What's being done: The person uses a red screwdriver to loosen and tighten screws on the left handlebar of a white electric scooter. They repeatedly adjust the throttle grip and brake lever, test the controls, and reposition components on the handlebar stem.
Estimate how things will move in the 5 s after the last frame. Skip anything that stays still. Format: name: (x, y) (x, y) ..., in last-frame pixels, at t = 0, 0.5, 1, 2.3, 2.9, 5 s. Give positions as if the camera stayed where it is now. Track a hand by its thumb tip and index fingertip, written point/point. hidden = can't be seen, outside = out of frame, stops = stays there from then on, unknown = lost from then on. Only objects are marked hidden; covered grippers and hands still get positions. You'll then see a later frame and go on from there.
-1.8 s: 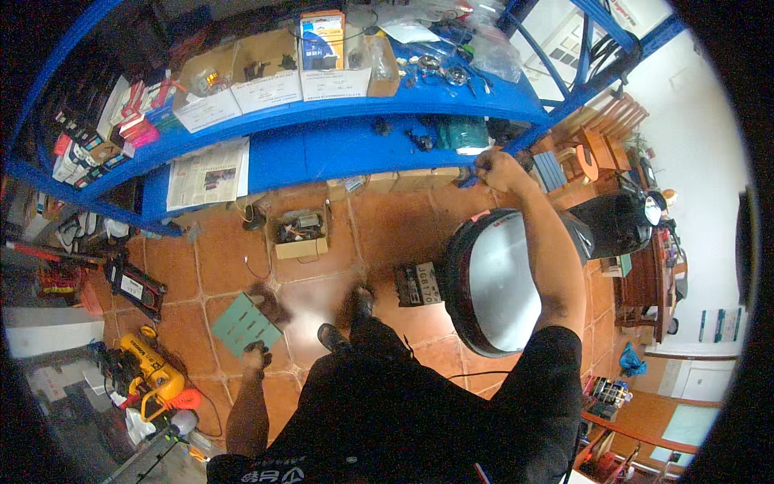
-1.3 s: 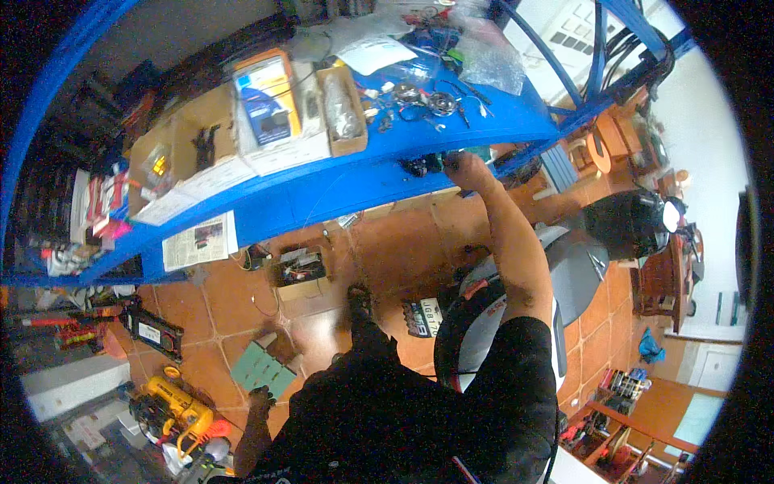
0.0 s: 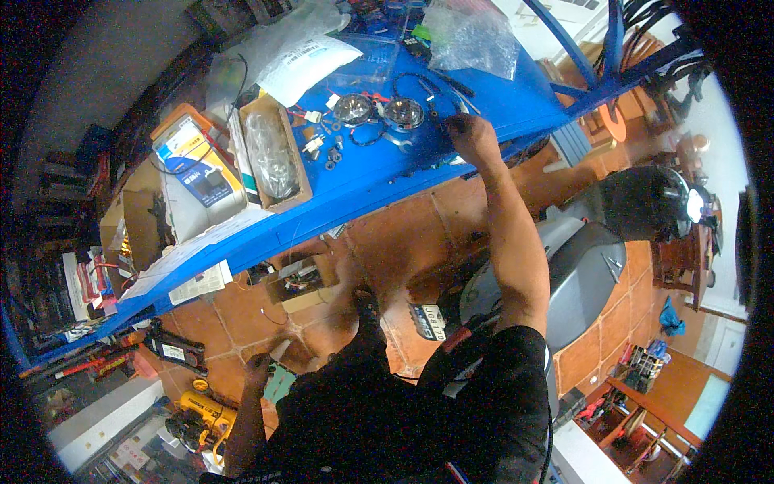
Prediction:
left hand: (266, 357)/(268, 357) (269, 364)/(270, 364) (271, 365)/(272, 364) (273, 362)/(274, 361) (273, 363)/(274, 364) (423, 468)/(424, 464)
right hand: (451, 127)/(448, 122) (448, 132)/(443, 124) (458, 123)/(461, 121) (486, 125)/(479, 120) (447, 130)/(450, 126) outside

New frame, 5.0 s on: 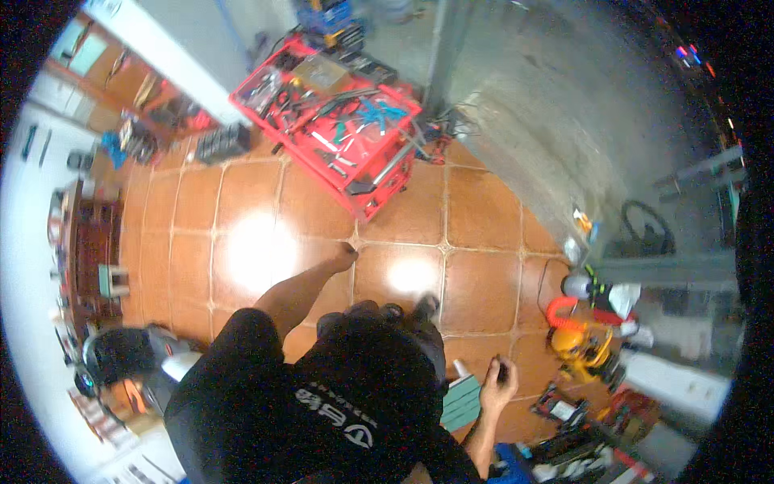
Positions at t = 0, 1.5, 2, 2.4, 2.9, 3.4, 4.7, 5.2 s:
left hand: (359, 255)/(356, 258) (225, 247)/(229, 250) (247, 259)/(253, 263) (244, 248)/(250, 251) (242, 184)/(249, 188) (154, 194)/(161, 192) (164, 405)/(168, 406) (173, 409)/(177, 411)
right hand: (494, 366)/(498, 362) (294, 118)/(294, 114) (282, 131)/(287, 134) (280, 134)/(286, 136) (267, 145)/(269, 143) (170, 186)/(169, 187) (68, 321)/(68, 326) (88, 306)/(89, 308)

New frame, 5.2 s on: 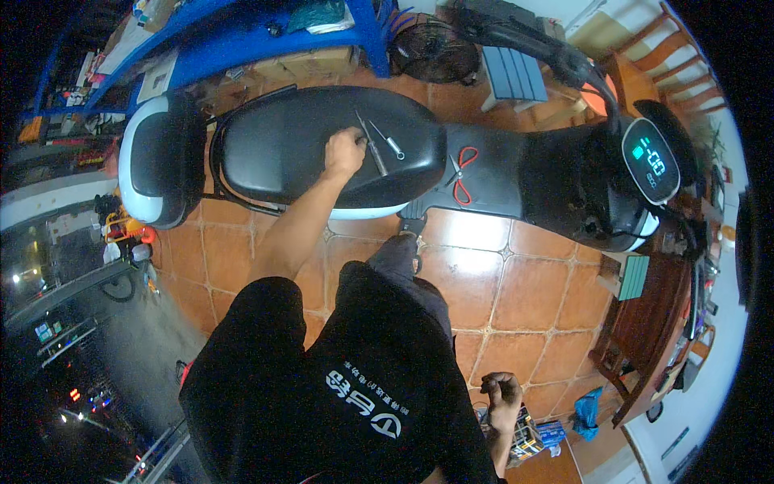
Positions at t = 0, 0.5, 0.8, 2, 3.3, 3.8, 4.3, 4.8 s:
black throttle grip: hidden hidden (607, 236) (556, 215) (585, 313) (589, 311) (596, 315) (590, 317)
small metal clip: hidden hidden hidden hidden (613, 308) (613, 308) (613, 310) (631, 306)
left hand: (363, 140)/(361, 135) (357, 148)/(350, 136) (487, 196)/(484, 187) (576, 234)/(558, 197) (591, 280)/(608, 272) (596, 286)/(608, 271) (606, 301)/(613, 280) (597, 288)/(611, 279)
right hand: (492, 382)/(492, 380) (532, 330)/(532, 328) (573, 312)/(574, 308) (626, 312)/(627, 310) (614, 313)/(618, 310) (617, 311)/(616, 308) (616, 313)/(616, 311) (632, 312)/(634, 307)

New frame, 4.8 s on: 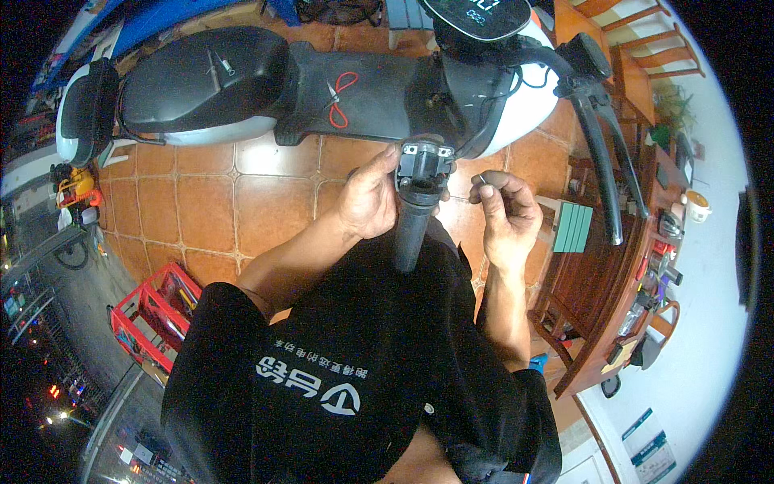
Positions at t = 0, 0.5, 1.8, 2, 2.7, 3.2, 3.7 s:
black throttle grip: (416, 201) (420, 205) (412, 197) (411, 193) (406, 188) (408, 176) (398, 161)
small metal clip: (478, 180) (433, 161) hidden hidden hidden hidden hidden
left hand: (385, 142)/(435, 144) (400, 153)/(438, 146) (386, 136)/(431, 144) (383, 132)/(432, 141) (406, 146)/(433, 146) (409, 135)/(414, 124) (411, 132)/(419, 130)
right hand: (481, 190)/(484, 182) (442, 172)/(441, 159) (461, 159)/(462, 142) (482, 176)/(482, 166) (480, 174)/(479, 166) (359, 113)/(348, 96) (413, 218)/(406, 212)

